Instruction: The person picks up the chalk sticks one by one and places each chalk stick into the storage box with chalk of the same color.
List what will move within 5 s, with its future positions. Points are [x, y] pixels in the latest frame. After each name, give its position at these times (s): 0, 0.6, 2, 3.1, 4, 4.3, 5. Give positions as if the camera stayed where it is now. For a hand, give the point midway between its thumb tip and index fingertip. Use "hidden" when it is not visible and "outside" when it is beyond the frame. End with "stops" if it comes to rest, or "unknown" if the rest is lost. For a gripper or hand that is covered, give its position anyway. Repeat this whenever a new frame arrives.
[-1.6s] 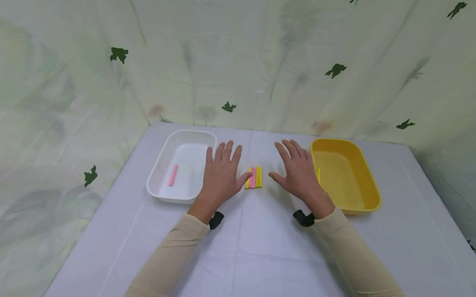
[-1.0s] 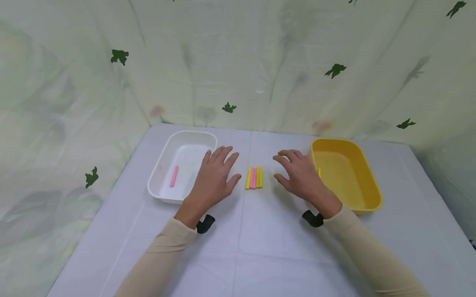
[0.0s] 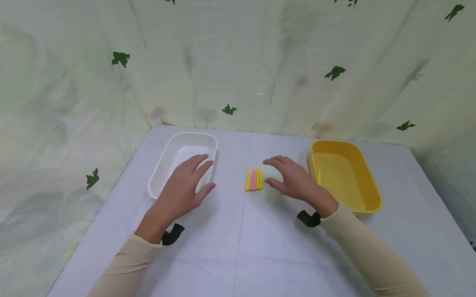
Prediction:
pink chalk stick: [251, 180] [251, 180] [251, 180] [251, 180] [252, 178] [256, 167] [255, 158]
left hand: [206, 173] [158, 174] [154, 182] stops
right hand: [257, 173] [245, 169] [241, 172] [245, 179] [245, 177] [248, 168] [247, 159]

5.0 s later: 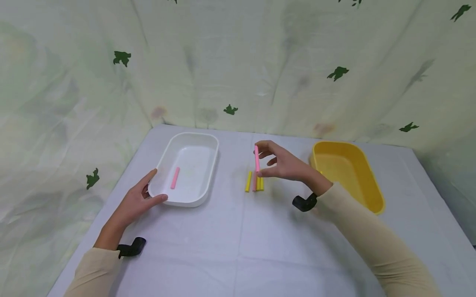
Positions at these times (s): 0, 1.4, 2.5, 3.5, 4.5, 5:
pink chalk stick: [257, 158] [210, 145] [200, 153] [208, 178] stops
right hand: [248, 159] [202, 146] [192, 154] [189, 154] [241, 167] [252, 167]

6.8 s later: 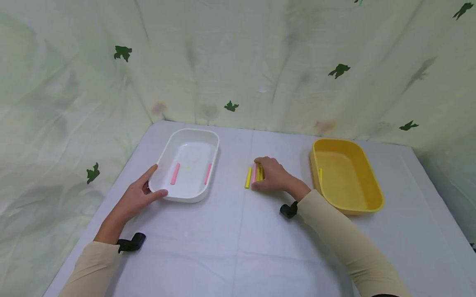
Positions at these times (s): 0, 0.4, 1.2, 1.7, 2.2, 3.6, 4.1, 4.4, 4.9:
pink chalk stick: [254, 173] [253, 163] [244, 156] [233, 151] [212, 146] [186, 149] [185, 174] stops
right hand: [246, 173] [245, 164] [236, 156] [224, 151] [204, 146] [179, 150] [184, 150] [197, 155] [239, 174]

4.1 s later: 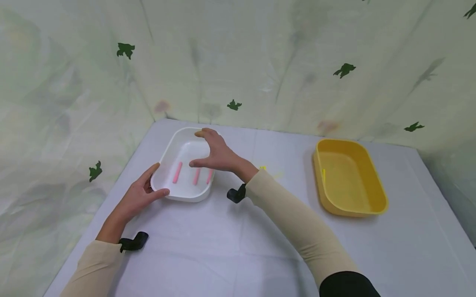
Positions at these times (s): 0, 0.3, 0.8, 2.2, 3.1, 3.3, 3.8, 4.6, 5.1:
left hand: [157, 177] [157, 176] [157, 176] [169, 163] [255, 148] [273, 154] [298, 180] [253, 169] [251, 169]
right hand: [187, 149] [200, 154] [242, 174] [290, 181] [352, 183] [362, 187] [370, 190] [368, 197] [368, 196]

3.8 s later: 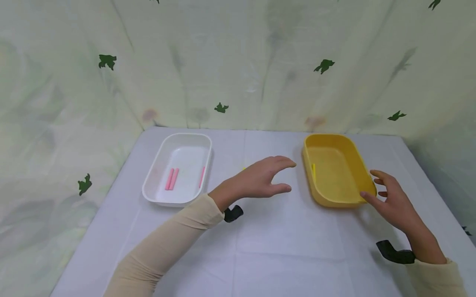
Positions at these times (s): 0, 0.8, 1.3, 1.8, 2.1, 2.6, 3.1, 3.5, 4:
yellow chalk stick: [242, 179] [242, 179] [242, 179] [242, 179] [242, 179] [243, 177] [242, 175] [243, 166] [254, 147]
left hand: [285, 177] [242, 169] [241, 170] [239, 173] [237, 175] [238, 178] [237, 176] [238, 166] [249, 148]

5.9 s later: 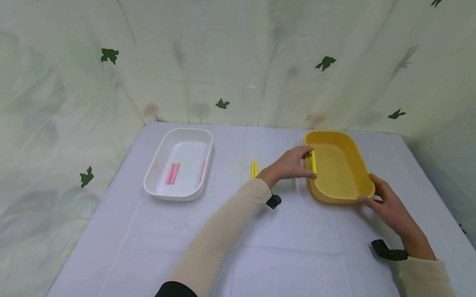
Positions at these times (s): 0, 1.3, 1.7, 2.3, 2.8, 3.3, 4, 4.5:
left hand: [308, 162] [296, 157] [270, 156] [249, 164] [244, 167] [246, 171] [246, 172] [245, 163]

